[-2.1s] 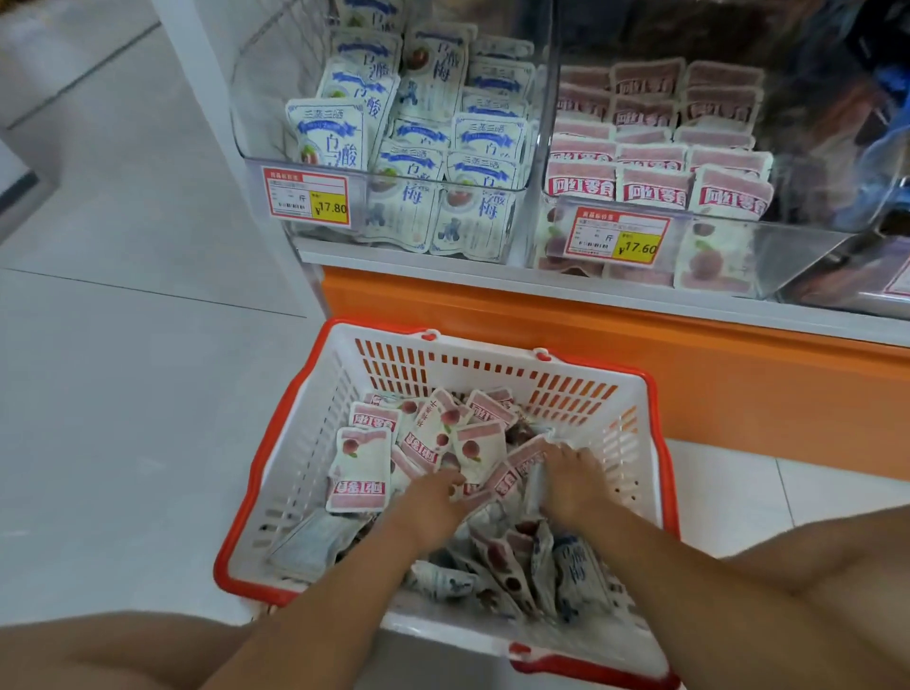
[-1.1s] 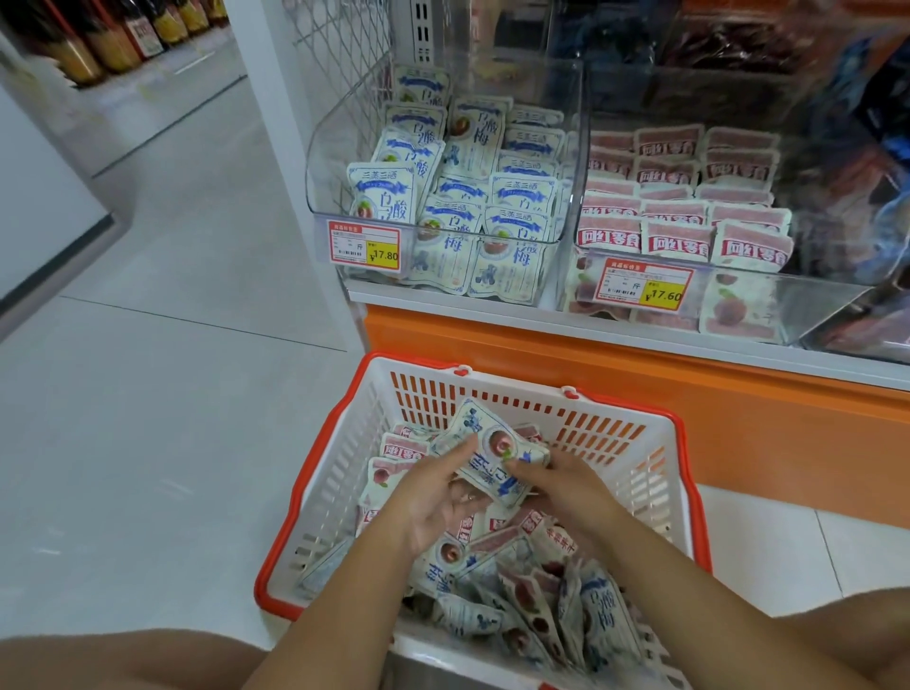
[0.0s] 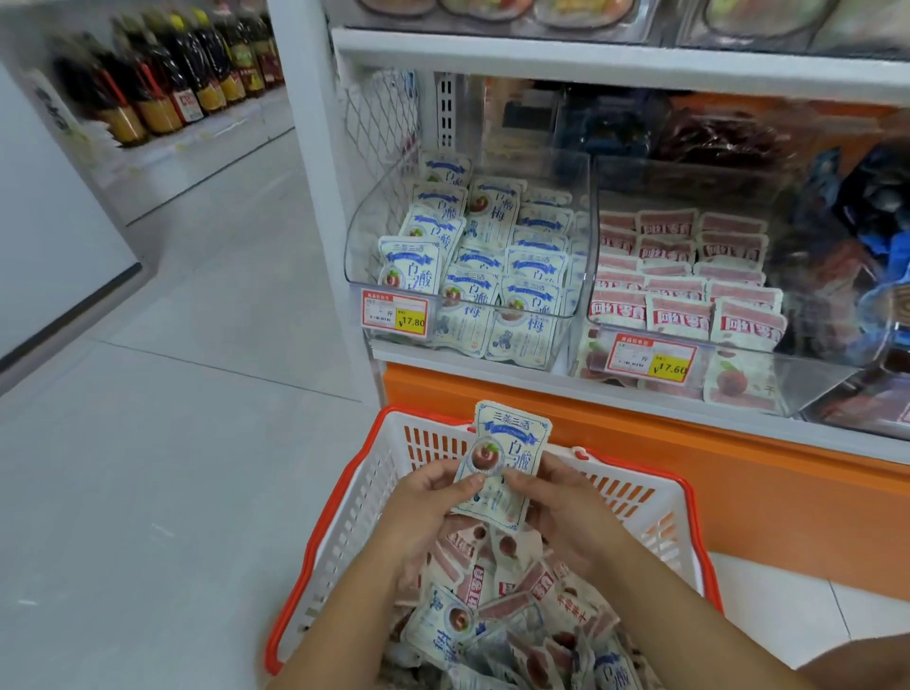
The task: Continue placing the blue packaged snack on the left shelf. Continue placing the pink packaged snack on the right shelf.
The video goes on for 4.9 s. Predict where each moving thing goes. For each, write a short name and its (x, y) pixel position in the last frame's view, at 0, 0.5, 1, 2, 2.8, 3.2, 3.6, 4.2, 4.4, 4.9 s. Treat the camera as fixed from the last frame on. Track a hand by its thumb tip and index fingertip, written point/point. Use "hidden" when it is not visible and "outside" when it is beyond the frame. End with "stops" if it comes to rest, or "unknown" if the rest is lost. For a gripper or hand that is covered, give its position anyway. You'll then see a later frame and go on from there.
blue and white plum snack packet: (502, 462) (507, 202) (476, 219) stops
pink and white bayberry snack packet: hidden hidden hidden (511, 540) (505, 529) (538, 513) (558, 489) (745, 236) (701, 203) (621, 194)
left hand: (483, 473)/(484, 467) (374, 263)/(369, 257) (346, 261)/(344, 258) (486, 544)/(478, 532) (487, 516)/(500, 524) (512, 515)/(518, 494) (537, 477)/(544, 453) (606, 261)/(585, 227) (607, 258)/(581, 214) (603, 248)/(593, 209)
right hand: (504, 472)/(499, 450) (502, 213)/(511, 193) (478, 226)/(500, 235) (536, 527)/(528, 522) (526, 549)/(506, 524) (574, 506)/(557, 501) (566, 472)/(556, 465) (727, 242)/(730, 227) (693, 209)/(697, 205) (624, 196)/(626, 191)

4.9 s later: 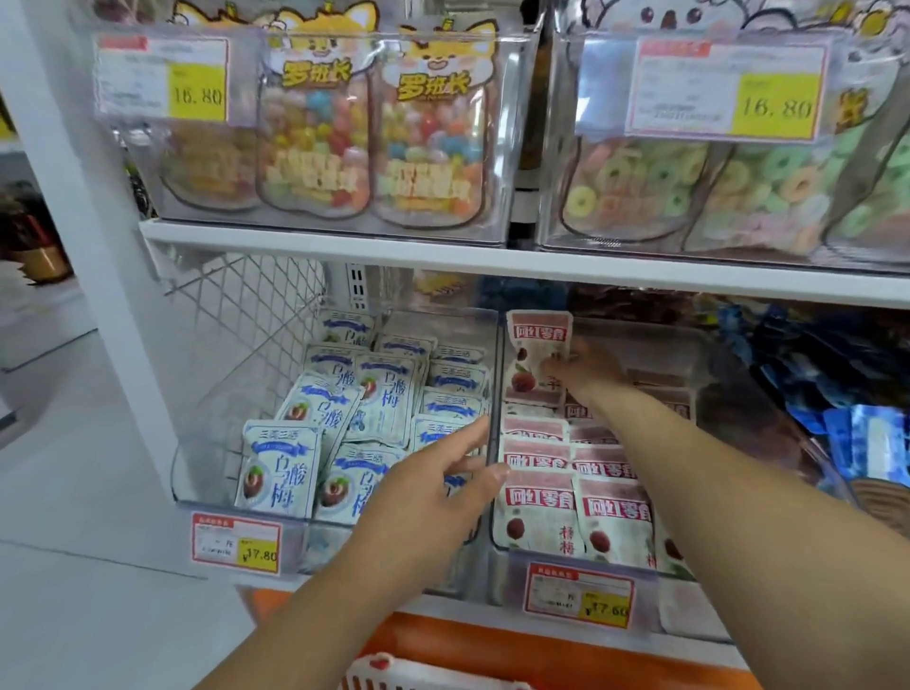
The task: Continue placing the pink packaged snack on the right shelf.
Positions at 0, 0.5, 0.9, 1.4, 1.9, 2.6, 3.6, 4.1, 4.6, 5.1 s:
pink and white bayberry snack packet: (536, 356) (538, 355) (532, 390) (532, 382) stops
pink and white bayberry snack packet: hidden hidden hidden outside outside outside outside outside (552, 405) (534, 411)
left hand: (503, 457)/(491, 401) (503, 459)/(489, 402) (483, 463)/(475, 412) outside/(408, 670) outside outside outside outside (497, 448)/(474, 390) (502, 443)/(491, 397)
right hand: (540, 359)/(543, 351) (531, 373)/(562, 353) (556, 377)/(586, 354) (539, 551)/(524, 518) outside outside outside outside (555, 395)/(566, 394) (520, 397)/(530, 389)

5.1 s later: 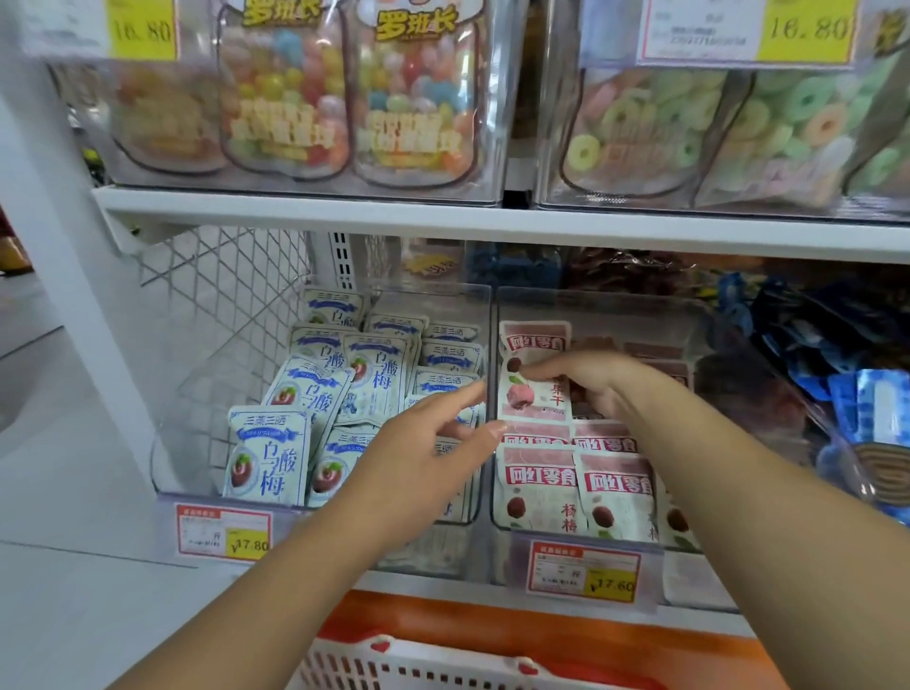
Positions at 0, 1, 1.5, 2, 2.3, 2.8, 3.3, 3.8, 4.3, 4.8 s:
pink and white bayberry snack packet: (533, 339) (532, 321) (529, 335) (539, 320) stops
pink and white bayberry snack packet: (535, 384) (532, 379) (545, 396) (545, 396) (545, 396) (549, 409) (544, 373) (532, 386) (571, 394) (571, 394)
left hand: (501, 420)/(488, 373) (499, 419)/(486, 372) (500, 420)/(490, 370) (498, 419)/(487, 370) (497, 422)/(486, 371) (498, 420)/(487, 371) (499, 417)/(486, 367) (499, 418)/(487, 369) outside/(421, 648) outside
right hand: (516, 374)/(526, 365) (511, 362)/(551, 336) (549, 322)/(552, 349) (559, 316)/(555, 314) (545, 335)/(549, 325) (557, 384)/(587, 384) (547, 339)/(549, 321) (548, 347)/(564, 338) (543, 572)/(523, 550) outside

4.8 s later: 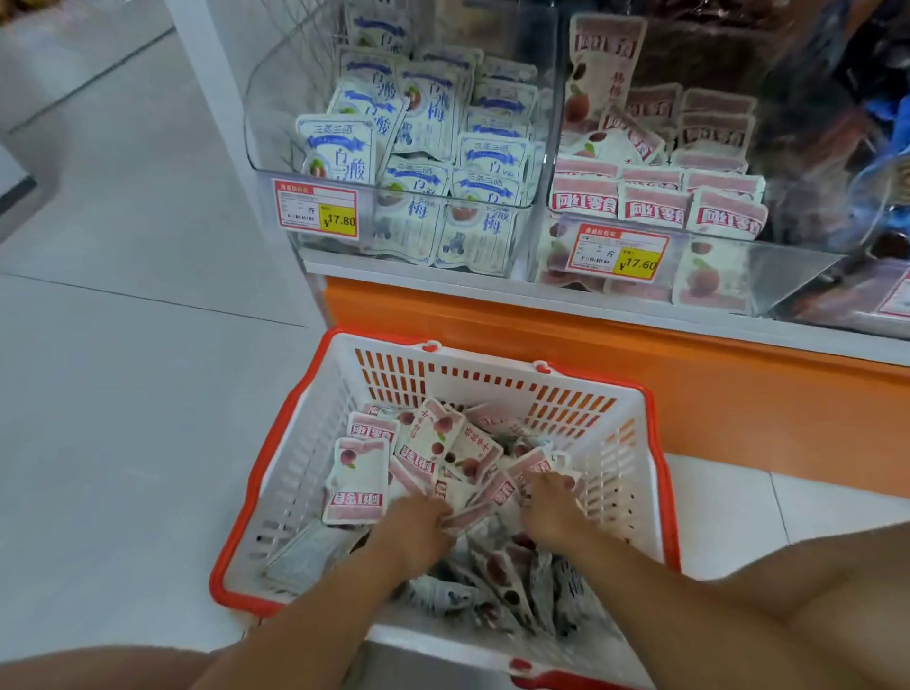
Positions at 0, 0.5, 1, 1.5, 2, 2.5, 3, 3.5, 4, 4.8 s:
pink and white bayberry snack packet: (600, 71) (600, 71) (600, 71) (600, 71) (600, 71) (600, 71) (610, 87) (584, 105) (593, 51) (599, 36)
pink and white bayberry snack packet: (619, 139) (619, 139) (619, 139) (619, 139) (619, 139) (619, 139) (604, 139) (590, 139) (599, 116) (602, 102)
pink and white bayberry snack packet: (526, 479) (493, 445) (512, 437) (653, 184) (622, 97) (613, 35) (608, 114) (602, 212) stops
left hand: (453, 531)/(448, 513) (484, 460)/(485, 455) (500, 446)/(506, 441) (594, 238)/(600, 218) (569, 101)/(549, 63) (571, 31)/(568, 14) (590, 74)/(585, 65) (589, 99)/(577, 69) (612, 50)/outside (597, 11)/(584, 29)
right hand: (527, 511)/(524, 471) (493, 452)/(491, 441) (535, 421)/(508, 426) (639, 222)/(630, 183) (612, 120)/(616, 105) (665, 89)/(658, 118) (626, 55)/(636, 72) (598, 112)/(601, 121) (629, 42)/(625, 33) (634, 34)/(641, 35)

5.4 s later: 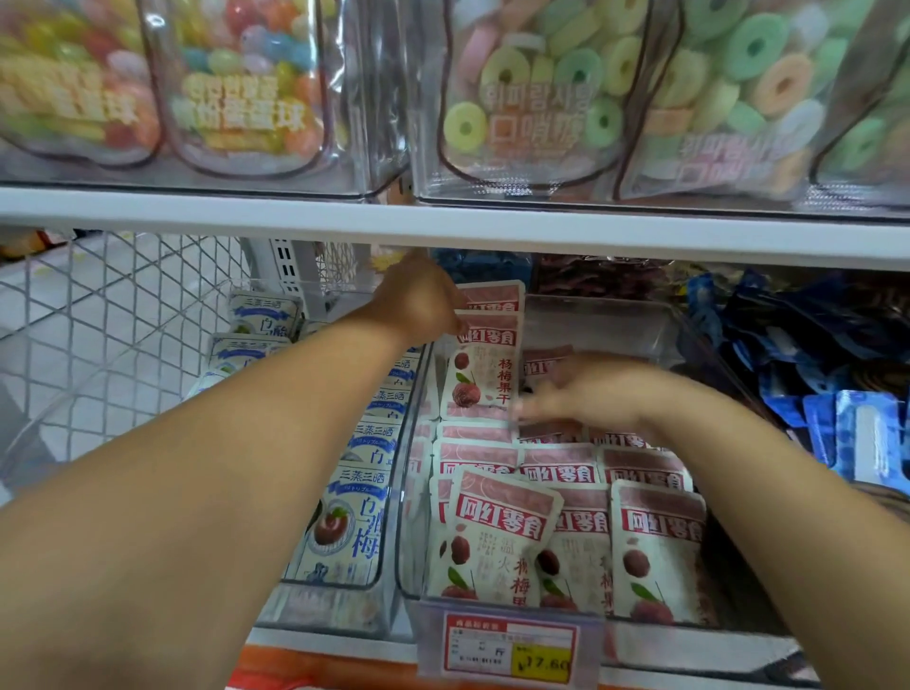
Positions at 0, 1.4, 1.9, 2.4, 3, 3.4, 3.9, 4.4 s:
pink and white bayberry snack packet: (481, 367) (487, 330) (484, 350) stops
pink and white bayberry snack packet: (493, 538) (489, 387) (484, 419) stops
pink and white bayberry snack packet: hidden hidden outside outside outside outside (650, 374) (561, 336)
left hand: (470, 330)/(458, 308) (449, 298)/(448, 290) (298, 523)/(316, 494) outside outside outside (468, 376)/(482, 338) (443, 343)/(440, 291)
right hand: (501, 421)/(533, 435) (493, 377)/(508, 382) (557, 389)/(542, 339) outside outside outside (623, 376)/(638, 359) (558, 342)/(568, 328)

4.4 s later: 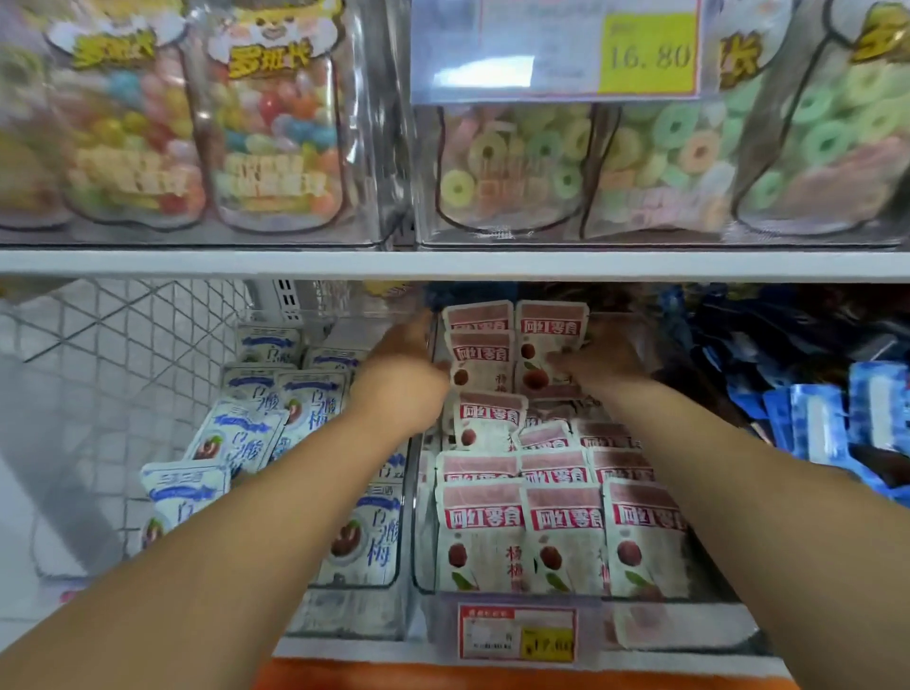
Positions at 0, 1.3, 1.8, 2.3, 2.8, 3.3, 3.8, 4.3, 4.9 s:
pink and white bayberry snack packet: outside outside outside outside outside outside (609, 453) (548, 401) (552, 401)
left hand: (442, 361)/(437, 313) (344, 602)/(355, 540) outside outside outside outside (417, 510)/(410, 455) (425, 423)/(419, 390) (434, 425)/(431, 394)
right hand: (546, 354)/(555, 341) (491, 501)/(484, 460) outside outside outside outside (602, 466)/(604, 435) (551, 405)/(560, 395) (571, 339)/(584, 365)

